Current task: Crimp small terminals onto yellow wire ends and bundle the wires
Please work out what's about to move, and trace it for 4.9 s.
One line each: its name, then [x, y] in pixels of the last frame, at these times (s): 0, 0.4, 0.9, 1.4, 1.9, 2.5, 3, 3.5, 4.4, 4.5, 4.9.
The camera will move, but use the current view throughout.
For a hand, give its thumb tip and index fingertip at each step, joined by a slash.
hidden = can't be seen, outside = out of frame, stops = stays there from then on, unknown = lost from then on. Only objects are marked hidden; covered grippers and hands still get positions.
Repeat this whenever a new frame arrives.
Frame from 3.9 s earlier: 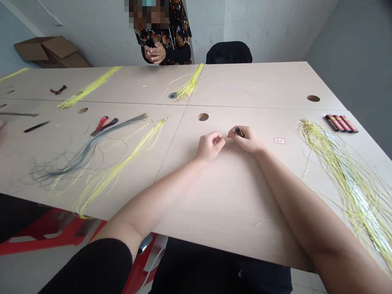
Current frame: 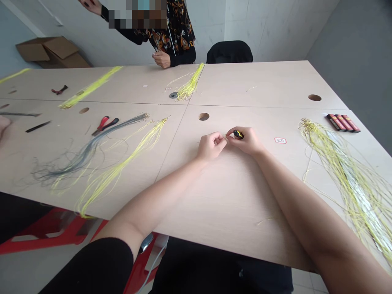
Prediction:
black and yellow lighter: [238, 134] [239, 133] [239, 133] [238, 134] [238, 135] [237, 135] [237, 134] [242, 130] [234, 133] [236, 132] [226, 141]
short yellow wire piece with gold terminal: [226, 137] [227, 139] [228, 141] [227, 139] [228, 140] [228, 140] [228, 141] [222, 133] [242, 155] [238, 146] [220, 132]
left hand: [224, 141]/[222, 145] [225, 141]/[223, 145] [224, 143]/[222, 146] [224, 142]/[222, 145] [225, 142]/[222, 146] [224, 143]/[222, 146] [224, 142]/[222, 146] [223, 133]/[220, 140] [237, 157]/[241, 155] [233, 149]/[236, 150] [219, 133]/[219, 140]
right hand: [229, 138]/[228, 138] [230, 139]/[230, 139] [232, 139]/[231, 139] [230, 139]/[228, 139] [231, 140]/[230, 140] [232, 140]/[231, 141] [232, 139]/[232, 140] [239, 116]/[238, 129] [231, 127]/[233, 138] [240, 118]/[234, 136] [222, 128]/[225, 145]

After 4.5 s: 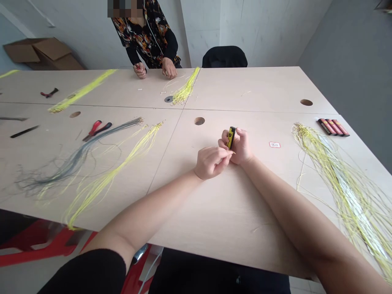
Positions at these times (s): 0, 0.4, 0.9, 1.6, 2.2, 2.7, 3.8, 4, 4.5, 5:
black and yellow lighter: [231, 138] [221, 146] [224, 146] [224, 143] [222, 145] stops
short yellow wire piece with gold terminal: [233, 153] [215, 137] stops
left hand: [229, 156]/[232, 156] [215, 139]/[215, 145] [216, 139]/[215, 147] [216, 140]/[215, 148] [217, 140]/[215, 147] [215, 140]/[214, 147] stops
right hand: [235, 124]/[229, 142] [217, 134]/[221, 150] [217, 139]/[223, 150] [222, 134]/[222, 146] [216, 137]/[221, 151] stops

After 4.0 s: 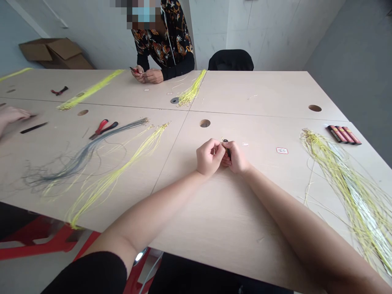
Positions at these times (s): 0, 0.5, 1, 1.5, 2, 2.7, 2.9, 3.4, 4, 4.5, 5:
black and yellow lighter: [228, 150] [228, 151] [229, 150] [228, 150] [229, 149] [242, 142] [242, 140] [240, 141] [239, 140] [233, 140] [235, 144]
right hand: [222, 144]/[228, 155] [222, 143]/[227, 154] [222, 143]/[228, 153] [221, 144]/[227, 154] [222, 140]/[228, 153] [226, 139]/[224, 140] [227, 137]/[226, 141] [225, 138]/[225, 143] [225, 138]/[225, 140] [226, 136]/[229, 142] [228, 134]/[234, 150]

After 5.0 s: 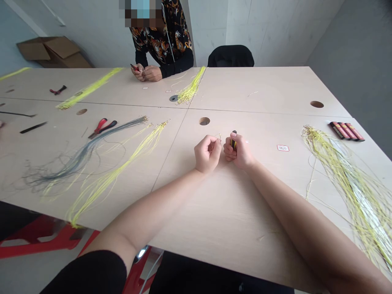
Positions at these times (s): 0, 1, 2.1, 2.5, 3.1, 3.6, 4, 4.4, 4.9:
black and yellow lighter: [234, 141] [228, 147] [227, 147] [233, 141] [232, 146] [227, 148] stops
right hand: [227, 132]/[233, 147] [222, 142]/[230, 151] [221, 142]/[228, 153] [224, 136]/[229, 146] [226, 135]/[232, 150] [221, 142]/[228, 152] stops

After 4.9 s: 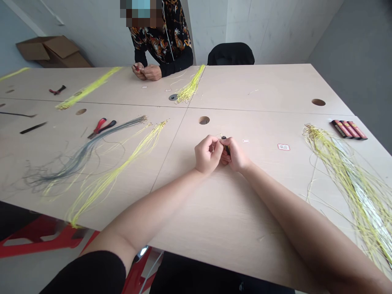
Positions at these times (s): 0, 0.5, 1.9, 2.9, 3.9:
black and yellow lighter: [227, 147] [226, 147] [237, 140] [239, 138] [240, 138]
short yellow wire piece with gold terminal: [220, 137] [220, 137] [237, 152] [225, 141] [223, 140]
left hand: [221, 140]/[219, 148] [222, 139]/[217, 148] [232, 154]/[237, 153] [226, 144]/[221, 152] [225, 143]/[220, 151]
right hand: [219, 141]/[227, 152] [220, 141]/[227, 151] [229, 132]/[236, 146] [226, 135]/[221, 138] [226, 139]/[223, 140]

